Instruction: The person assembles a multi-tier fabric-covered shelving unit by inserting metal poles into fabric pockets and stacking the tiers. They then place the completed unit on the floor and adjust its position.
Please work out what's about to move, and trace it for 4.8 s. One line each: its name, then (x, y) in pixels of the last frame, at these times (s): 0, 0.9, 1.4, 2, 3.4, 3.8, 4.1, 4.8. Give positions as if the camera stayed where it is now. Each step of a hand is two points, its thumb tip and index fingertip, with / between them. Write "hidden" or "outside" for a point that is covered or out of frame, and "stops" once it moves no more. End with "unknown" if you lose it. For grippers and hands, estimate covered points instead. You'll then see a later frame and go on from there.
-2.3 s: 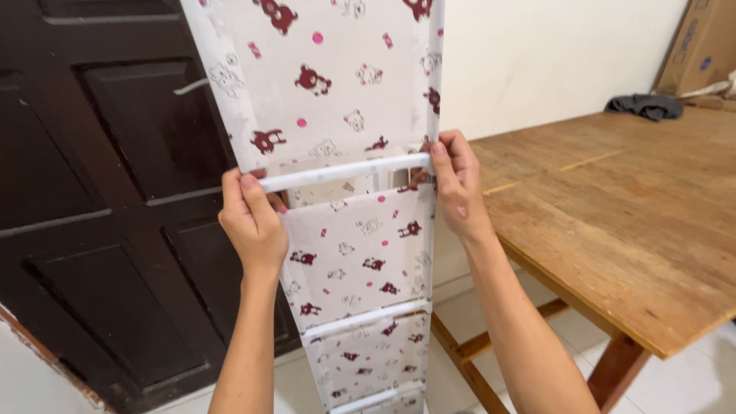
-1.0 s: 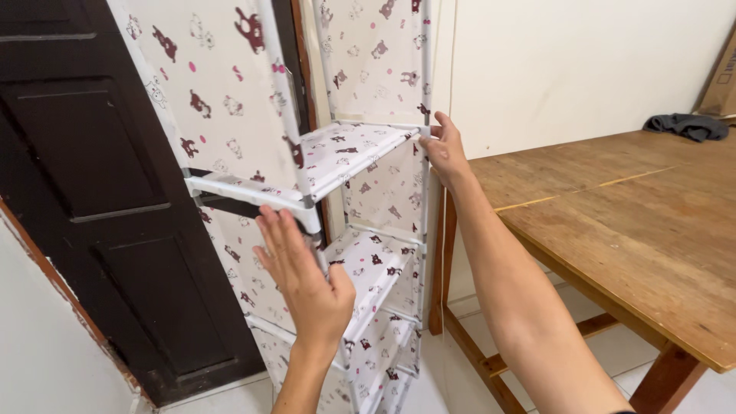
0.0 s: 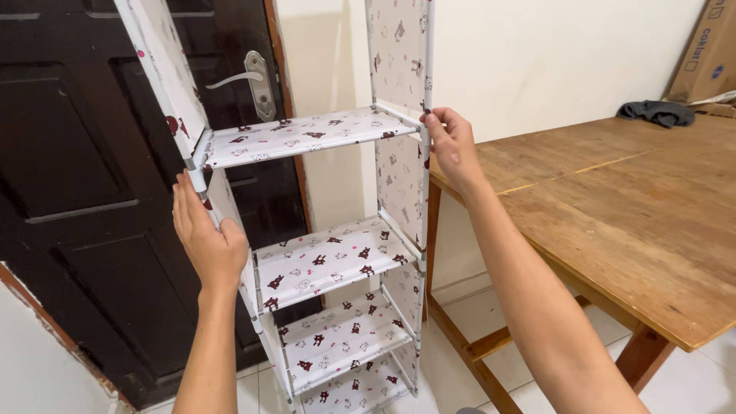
left hand: (220, 223)/(184, 174) (216, 222)/(181, 180) (219, 219)/(181, 180) (193, 162)/(196, 169) (195, 140)/(188, 156) (193, 139)/(185, 154) (207, 135)/(183, 132) (226, 166)/(219, 159)
right hand: (431, 115)/(422, 122) (425, 122)/(425, 122) (426, 123)/(427, 128) (427, 121)/(430, 125) (423, 118)/(436, 132) (423, 116)/(436, 130) (419, 126)/(432, 105) (420, 140)/(417, 127)

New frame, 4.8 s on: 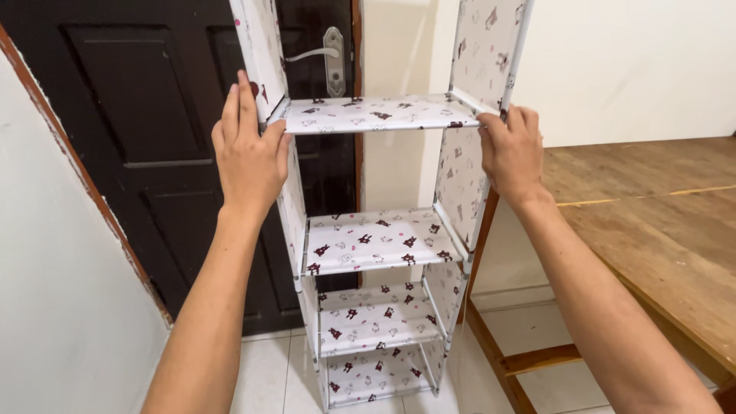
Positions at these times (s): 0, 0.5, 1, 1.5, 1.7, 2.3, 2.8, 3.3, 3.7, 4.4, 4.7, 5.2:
white bear-print fabric shelving unit: (379, 239) (370, 227) (370, 227) (366, 222) (375, 225) (382, 190) (401, 171) (407, 161) (414, 136) (421, 109) (427, 101) (431, 70)
left hand: (289, 135)/(283, 127) (288, 103)/(254, 63) outside outside outside outside outside outside outside outside outside outside
right hand: (483, 133)/(482, 118) (492, 111)/(487, 58) outside outside outside outside outside outside outside outside outside outside

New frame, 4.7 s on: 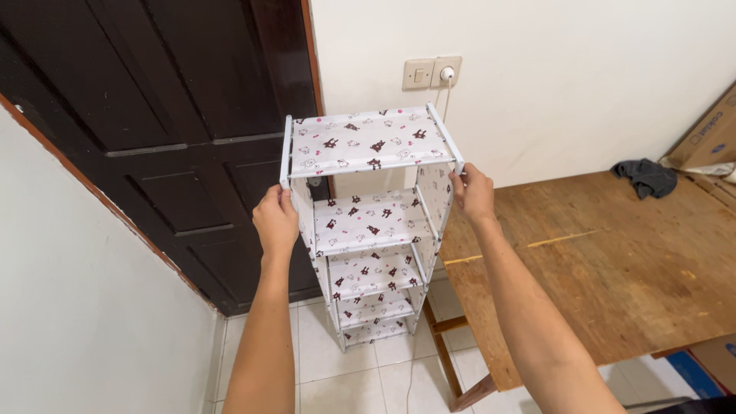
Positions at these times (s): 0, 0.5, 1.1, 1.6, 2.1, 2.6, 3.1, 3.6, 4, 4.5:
left hand: (285, 189)/(284, 187) (283, 191)/(281, 188) (283, 192)/(281, 189) (274, 192)/(271, 191) (221, 207)/(241, 201) (212, 213)/(238, 203) stops
right hand: (453, 173)/(457, 175) (451, 176)/(454, 177) (450, 181)/(453, 180) (448, 182)/(461, 171) (484, 176)/(482, 174) (494, 174)/(491, 169) stops

